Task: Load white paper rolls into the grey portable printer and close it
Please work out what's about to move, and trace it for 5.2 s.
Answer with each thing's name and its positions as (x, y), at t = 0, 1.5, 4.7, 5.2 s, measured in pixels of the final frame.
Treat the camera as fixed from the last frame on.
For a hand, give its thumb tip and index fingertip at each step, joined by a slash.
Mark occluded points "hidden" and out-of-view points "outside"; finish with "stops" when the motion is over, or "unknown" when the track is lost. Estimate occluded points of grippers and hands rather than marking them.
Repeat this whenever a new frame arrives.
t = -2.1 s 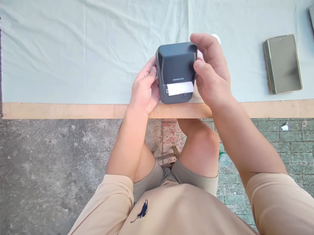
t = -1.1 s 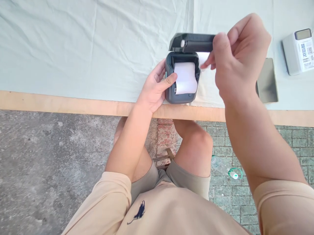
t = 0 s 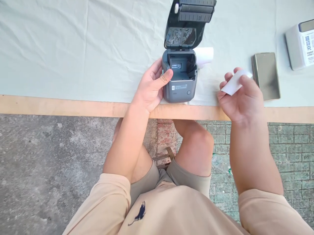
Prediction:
grey portable printer: (180, 75) (176, 78) (184, 77) (192, 79)
thick white paper roll: (236, 82) hidden (239, 60) (239, 60)
white paper roll with wide black core: (204, 56) (184, 62) (187, 87) (190, 97)
left hand: (176, 68)/(177, 58) (174, 70)/(176, 60) (180, 76)/(182, 66) (178, 70)/(186, 53)
right hand: (238, 79)/(235, 71) (184, 71)/(176, 56) unknown

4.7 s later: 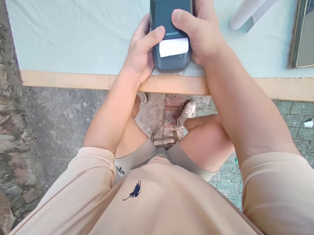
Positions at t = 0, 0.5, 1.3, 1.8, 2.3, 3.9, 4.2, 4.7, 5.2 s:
grey portable printer: (171, 34) (180, 35) (172, 17) (178, 30) (178, 33) (175, 23) (172, 31) (169, 23) (180, 27)
thick white paper roll: (245, 13) (245, 13) (245, 13) (245, 13) (245, 13) hidden (184, 19) (171, 17) (182, 40)
white paper roll with wide black core: (174, 47) (175, 60) (165, 39) (182, 21) outside (221, 30) stops
left hand: (166, 34)/(167, 17) (160, 22)/outside (152, 21)/(168, 19) (163, 22)/(175, 20) (166, 24)/(176, 22) (159, 11)/(172, 16) (162, 18)/(170, 19) (158, 14)/(166, 16) (174, 45)/(174, 25)

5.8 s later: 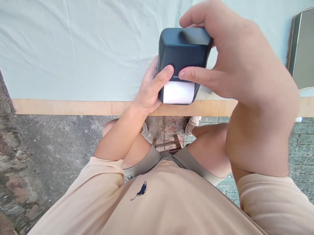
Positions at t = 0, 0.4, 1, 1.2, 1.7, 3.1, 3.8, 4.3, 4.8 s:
thick white paper roll: (179, 92) (181, 87) (185, 63) (190, 69) (295, 2) hidden (266, 31) stops
white paper roll with wide black core: (228, 72) (228, 72) (228, 72) (228, 72) (228, 72) (229, 30) (182, 57) (185, 64) (185, 67)
left hand: (170, 62)/(177, 58) (155, 53)/(182, 51) (170, 60)/(183, 58) (175, 64)/(185, 58) (166, 55)/(181, 54) (171, 57)/(182, 53) (166, 52)/(176, 54) (184, 81)/(177, 54) (187, 83)/(179, 58)
right hand: (187, 72)/(178, 35) (189, 72)/(182, 34) (199, 31)/(189, 38) (196, 63)/(185, 58) outside (223, 48)/(217, 11) (199, 65)/(187, 70) (214, 47)/(218, 24) unknown

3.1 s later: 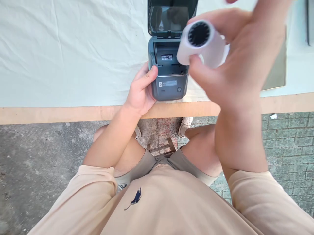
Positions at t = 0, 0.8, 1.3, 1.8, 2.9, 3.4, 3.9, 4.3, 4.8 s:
grey portable printer: (169, 69) (166, 67) (168, 69) (169, 70) (172, 71) (172, 73) (173, 77) (170, 73) (171, 71)
white paper roll with wide black core: (201, 42) (167, 63) (170, 70) (170, 72) (172, 92) (176, 70) (184, 65) (216, 69) (208, 79)
left hand: (157, 64)/(167, 60) (152, 60)/(162, 61) (170, 84)/(163, 62) (172, 86)/(165, 64) (151, 64)/(161, 63) (159, 67)/(171, 64) (163, 69)/(171, 68) (156, 62)/(171, 63) (157, 63)/(171, 61)
right hand: (198, 57)/(190, 28) (182, 70)/(173, 75) (191, 55)/(192, 37) unknown

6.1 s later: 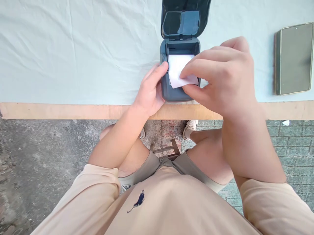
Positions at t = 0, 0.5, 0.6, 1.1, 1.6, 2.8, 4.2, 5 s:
grey portable printer: (180, 70) (188, 74) (190, 72) (186, 75) (182, 67) (179, 68) (180, 69) (179, 74)
thick white paper roll: (181, 69) (192, 78) (191, 92) (187, 96) (181, 89) (295, 26) (264, 43) (264, 43)
white paper roll with wide black core: (226, 80) (226, 80) (226, 80) (226, 80) (226, 80) (226, 80) (238, 56) (186, 70)
left hand: (168, 61)/(178, 63) (191, 94)/(182, 63) (192, 95)/(182, 62) (174, 69)/(182, 63) (158, 58)/(177, 59) (166, 57)/(184, 57) (167, 57)/(185, 57) (172, 64)/(178, 63)

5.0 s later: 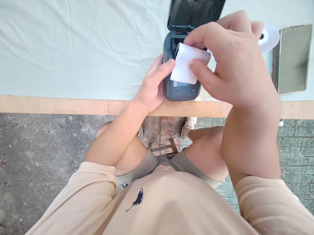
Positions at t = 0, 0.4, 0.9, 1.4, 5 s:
grey portable printer: (182, 68) (183, 69) (183, 69) (183, 68) (198, 59)
white paper roll with wide black core: (190, 61) (191, 61) (189, 62) (188, 63) (203, 91)
left hand: (175, 57)/(180, 56) (185, 74)/(182, 57) (182, 72)/(179, 59) (182, 70)/(179, 59) (156, 42)/(179, 41)
right hand: (197, 68)/(186, 53) (198, 67)/(186, 51) (188, 69)/(184, 65) (188, 76)/(187, 85) (206, 68)/(221, 18)

